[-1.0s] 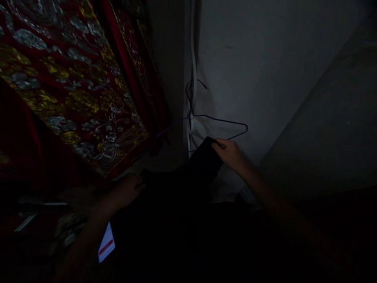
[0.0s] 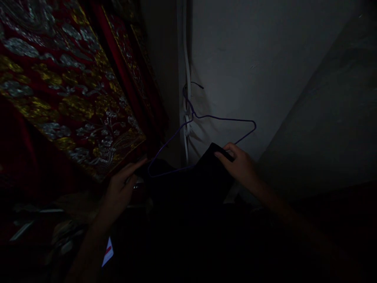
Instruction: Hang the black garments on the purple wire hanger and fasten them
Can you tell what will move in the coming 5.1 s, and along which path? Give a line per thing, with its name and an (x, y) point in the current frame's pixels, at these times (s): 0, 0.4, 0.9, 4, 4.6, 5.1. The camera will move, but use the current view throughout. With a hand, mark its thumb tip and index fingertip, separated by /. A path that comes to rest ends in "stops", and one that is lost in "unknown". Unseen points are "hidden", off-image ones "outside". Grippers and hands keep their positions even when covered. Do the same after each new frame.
black garment: (183, 216) (183, 214) (178, 212) (185, 191) (167, 193) (169, 196)
left hand: (138, 174)/(146, 162) (133, 176)/(143, 161) (139, 171)/(149, 160) (156, 184)/(154, 181) (143, 199)/(140, 196) (144, 202)/(140, 199)
right hand: (215, 154)/(221, 157) (219, 147)/(223, 152) (206, 154)/(212, 161) (216, 152)/(224, 120) (178, 185)/(181, 192) (187, 189)/(191, 198)

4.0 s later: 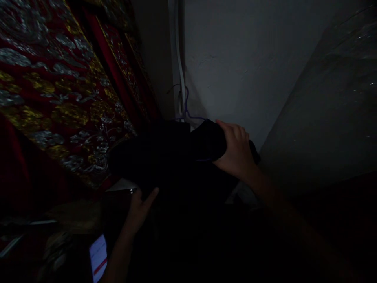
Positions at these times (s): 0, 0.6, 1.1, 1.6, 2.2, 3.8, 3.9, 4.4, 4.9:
black garment: (184, 193) (165, 196) (168, 198) (189, 193) (187, 194) (176, 209) (183, 215) (192, 242) (210, 227)
left hand: (154, 187)/(152, 184) (141, 203)/(138, 200) (142, 206)/(139, 203) (189, 209)/(190, 204) (187, 206)/(189, 207) unknown
right hand: (213, 152)/(219, 121) (176, 187)/(180, 194) (185, 191)/(190, 199) (192, 199)/(194, 214) (190, 197)/(190, 208) (195, 193)/(196, 207) (200, 192)/(200, 205) (192, 210)/(187, 196) (215, 166)/(205, 165)

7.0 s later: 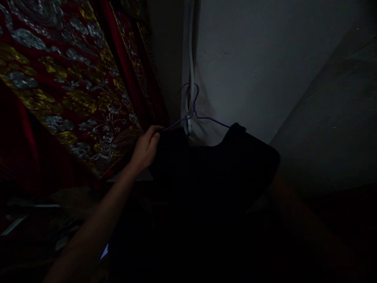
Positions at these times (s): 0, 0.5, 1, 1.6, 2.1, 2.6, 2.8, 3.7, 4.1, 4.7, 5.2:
black garment: (197, 197) (191, 197) (204, 197) (171, 226) (180, 194) (187, 191) (187, 187) (187, 189) (185, 190) (191, 195) (186, 196)
purple wire hanger: (193, 116) (196, 118) (209, 100) (140, 167) (176, 107) (179, 112) (179, 103) (188, 117) stops
left hand: (158, 132)/(164, 128) (150, 134)/(151, 133) (168, 138)/(172, 129) (148, 175)/(142, 187) (160, 153)/(169, 139) (175, 180)/(183, 164) (179, 182)/(183, 171) (188, 206)/(182, 195) (188, 209)/(191, 206) (185, 201)/(186, 202) (183, 155)/(185, 145)

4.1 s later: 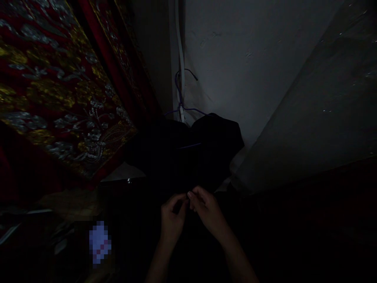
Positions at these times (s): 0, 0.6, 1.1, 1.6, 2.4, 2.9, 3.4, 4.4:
black garment: (183, 182) (189, 187) (183, 189) (173, 185) (192, 228) (194, 223) (177, 210) (175, 208)
left hand: (186, 200)/(189, 198) (183, 193)/(184, 194) (177, 148)/(179, 137) (131, 120)/(134, 121) (181, 179)/(183, 180) (186, 186)/(189, 187) (158, 182)/(157, 184) (141, 143)/(147, 138)
right hand: (190, 192)/(192, 202) (187, 144)/(185, 151) (189, 134)/(187, 143) (184, 157)/(186, 163) (188, 188)/(188, 176) (196, 167)/(192, 174) (204, 135)/(207, 144) (208, 147)/(212, 158)

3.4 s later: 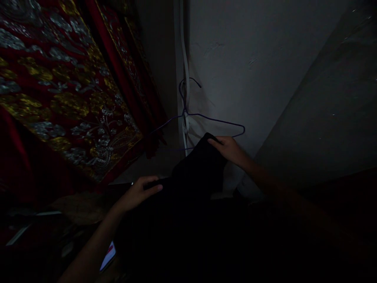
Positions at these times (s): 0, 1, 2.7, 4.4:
black garment: (183, 216) (181, 214) (191, 193) (194, 179)
purple wire hanger: (184, 114) (187, 114) (183, 114) (216, 101)
left hand: (163, 187)/(162, 189) (148, 149)/(153, 144) (153, 128)/(155, 126) (153, 165)/(168, 169)
right hand: (209, 140)/(212, 149) (212, 153)/(218, 164) (259, 129)/(232, 138) (225, 141)/(243, 117)

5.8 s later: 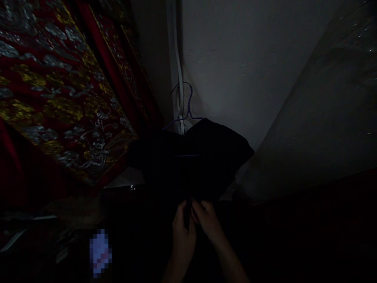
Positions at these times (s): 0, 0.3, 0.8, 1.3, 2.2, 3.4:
black garment: (186, 187) (185, 188) (186, 188) (190, 194) (176, 206) (182, 217)
left hand: (189, 214)/(190, 203) (187, 213)/(189, 204) (192, 206)/(195, 206) (184, 170)/(187, 162) unknown
right hand: (189, 195)/(195, 215) (190, 198)/(188, 214) (197, 154)/(196, 166) (194, 138)/(191, 151) (195, 187)/(194, 200) (202, 147)/(206, 155)

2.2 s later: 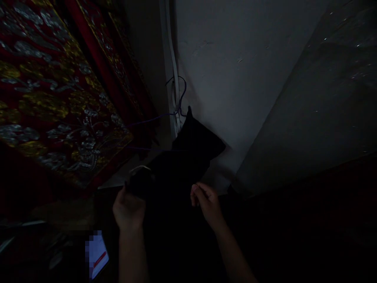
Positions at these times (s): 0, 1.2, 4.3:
black garment: (174, 204) (180, 215) (171, 218)
purple wire hanger: (178, 112) (178, 112) (126, 168)
right hand: (192, 184)/(191, 197) (199, 143)/(203, 151) (200, 173)/(200, 178)

